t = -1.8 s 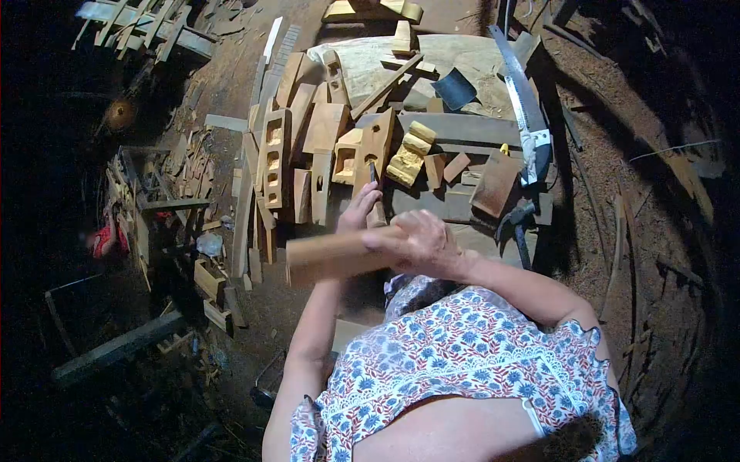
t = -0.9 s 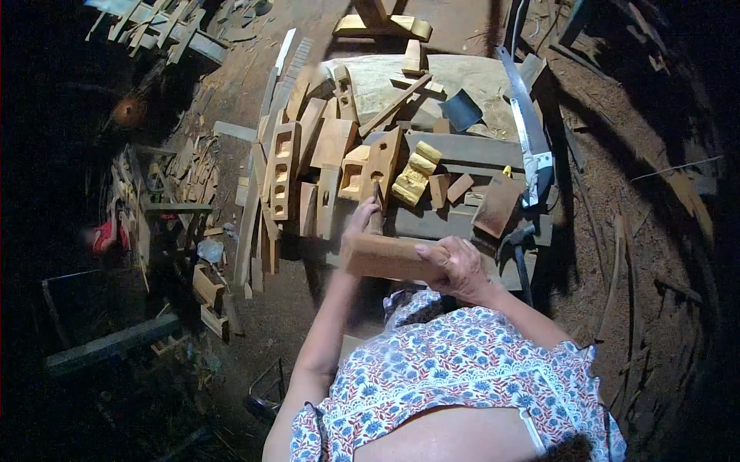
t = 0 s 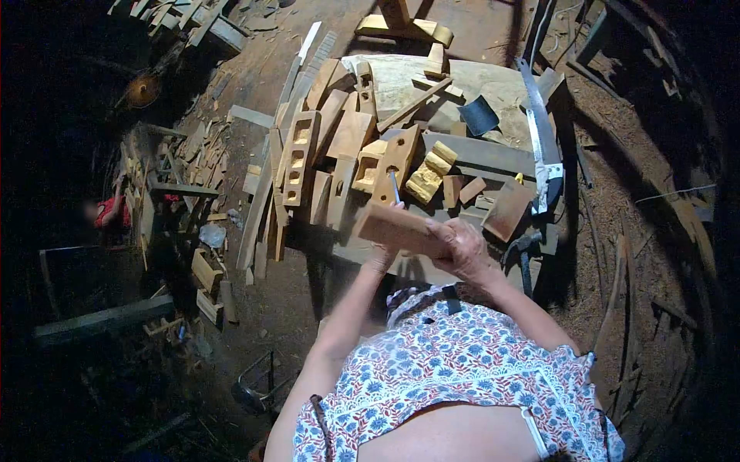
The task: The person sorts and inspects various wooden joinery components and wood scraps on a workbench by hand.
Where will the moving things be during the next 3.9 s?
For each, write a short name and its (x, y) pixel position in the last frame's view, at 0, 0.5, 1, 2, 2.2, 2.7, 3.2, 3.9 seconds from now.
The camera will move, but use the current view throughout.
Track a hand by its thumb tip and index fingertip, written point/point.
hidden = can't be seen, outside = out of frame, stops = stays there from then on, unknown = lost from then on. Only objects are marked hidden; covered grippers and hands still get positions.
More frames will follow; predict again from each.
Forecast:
long wooden block mallet: (405, 232) (506, 189) (500, 182) (370, 144) (461, 160) (473, 141) (332, 90) (470, 244)
wooden-handled chisel: (397, 196) (358, 189) (362, 182) (347, 193) (345, 189) (363, 149) (366, 132) (366, 115)
left hand: (404, 226)/(399, 206) (372, 187)/(364, 182) (379, 180)/(367, 175) (337, 186)/(349, 193) (342, 184)/(352, 194) (356, 145)/(362, 143) (373, 143)/(369, 129) (372, 119)/(370, 113)
right hand: (438, 258)/(428, 224) (494, 229)/(522, 194) (494, 227)/(524, 187) (416, 183)/(396, 129) (478, 213)/(487, 157) (473, 199)/(499, 145) (362, 140)/(357, 81) (455, 270)/(487, 241)

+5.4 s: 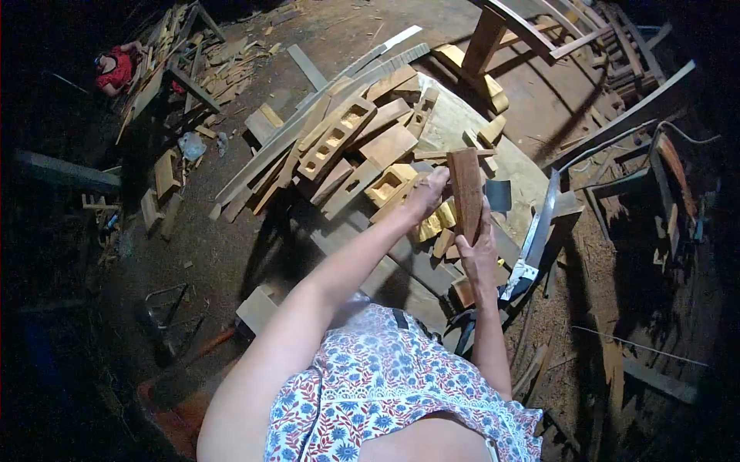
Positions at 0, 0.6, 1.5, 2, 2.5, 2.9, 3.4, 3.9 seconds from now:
long wooden block mallet: (466, 194) (469, 220) (485, 256) (489, 256) (516, 181) (529, 165) (472, 173) (469, 183)
wooden-handled chisel: (442, 182) (450, 196) (406, 125) (428, 139) (456, 164) (466, 170) (457, 173) (454, 181)
left hand: (446, 188)/(454, 173) (454, 208)/(462, 192) (421, 133)/(406, 129) (438, 146)/(431, 132) (464, 170)/(462, 157) (464, 179)/(462, 167) (468, 188)/(474, 167) (470, 191)/(475, 168)
right hand: (461, 239)/(488, 198) (449, 255)/(485, 224) (459, 275)/(496, 266) (460, 278)/(503, 271) (477, 212)/(528, 195) (495, 197)/(546, 181) (458, 221)/(492, 185) (454, 227)/(490, 195)

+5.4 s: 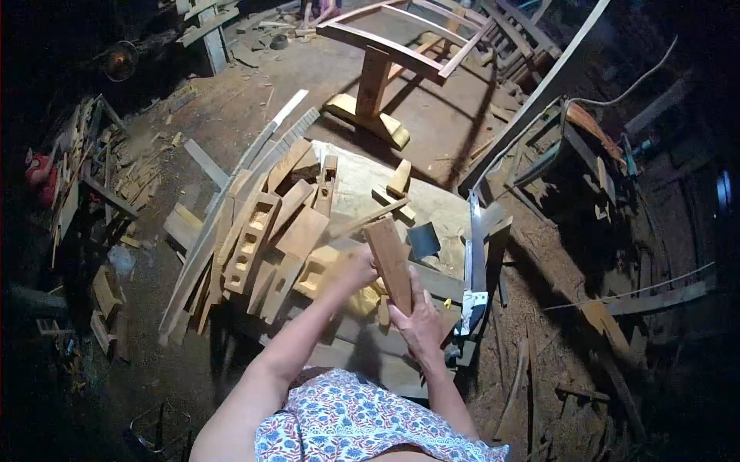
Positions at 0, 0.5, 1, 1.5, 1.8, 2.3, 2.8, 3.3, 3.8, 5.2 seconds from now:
long wooden block mallet: (391, 263) (392, 263) (387, 267) (389, 272) (391, 273) (455, 257) (379, 262) (384, 265) (382, 268) (429, 284)
wooden-handled chisel: hidden hidden hidden (369, 265) (374, 262) (382, 258) hidden hidden hidden (385, 268)
left hand: (379, 268)/(380, 254) (385, 274)/(387, 250) (388, 267)/(385, 249) (393, 271)/(394, 253) (396, 272)/(393, 248) (388, 270)/(385, 247) (390, 270)/(388, 256) (393, 276)/(390, 256) stops
right hand: (390, 313)/(416, 267) (393, 311)/(417, 271) (389, 312)/(410, 268) (384, 314)/(411, 274) (383, 316)/(412, 277) (422, 308)/(464, 281) (382, 309)/(401, 263) (382, 310)/(408, 267) (378, 312)/(406, 271) (411, 312)/(447, 284)

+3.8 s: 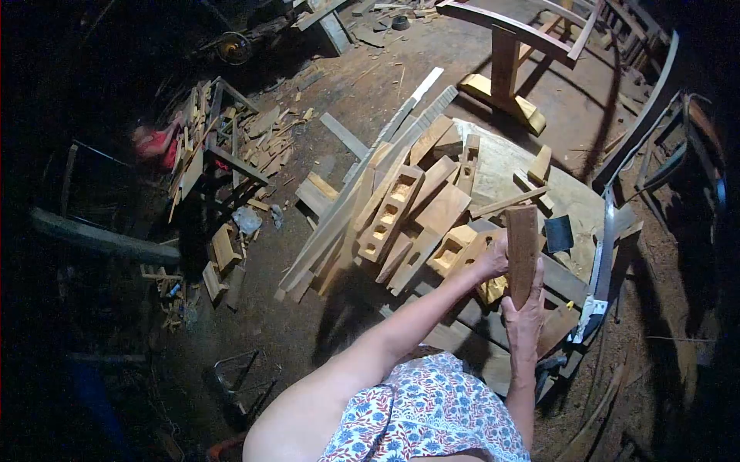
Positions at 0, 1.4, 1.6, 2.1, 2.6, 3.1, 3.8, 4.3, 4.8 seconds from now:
long wooden block mallet: (521, 254) (563, 279) (546, 271) (527, 266) (480, 247) (385, 336) (578, 249) (567, 255) (545, 260)
wooden-handled chisel: hidden (522, 256) (519, 260) (508, 259) (511, 253) (514, 248) (492, 233) (498, 231) (507, 247)
left hand: (526, 261)/(524, 242) (527, 266)/(527, 242) (531, 274)/(530, 248) (529, 267)/(531, 239) (524, 269)/(525, 242) (518, 258)/(523, 235) (509, 229)/(497, 213) (507, 234)/(502, 217) (511, 254)/(512, 236)
right hand: (508, 300)/(544, 261) (540, 305)/(580, 282) (523, 313)/(561, 284) (518, 319)/(547, 273) (487, 313)/(522, 250) (451, 365)/(429, 330) (540, 304)/(583, 266) (538, 307)/(586, 270) (524, 304)/(559, 267)

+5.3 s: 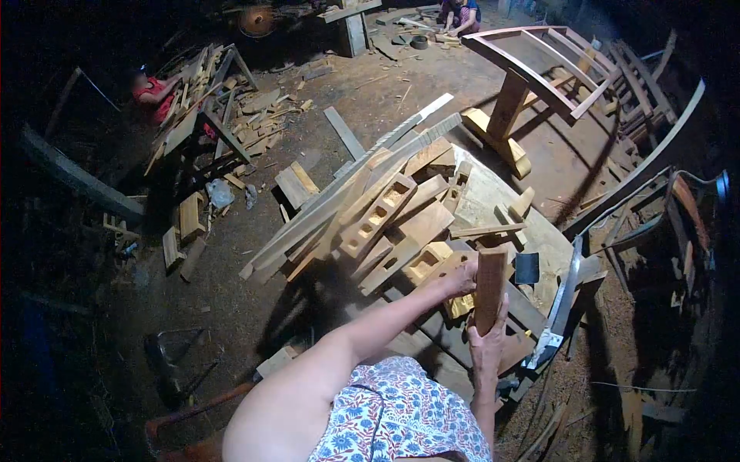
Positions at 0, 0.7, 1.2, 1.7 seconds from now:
long wooden block mallet: (489, 290) (495, 294) (494, 304) (492, 292)
right hand: (475, 326)/(510, 296) (475, 332)/(509, 305) (478, 341)/(509, 315) (478, 329)/(507, 308)

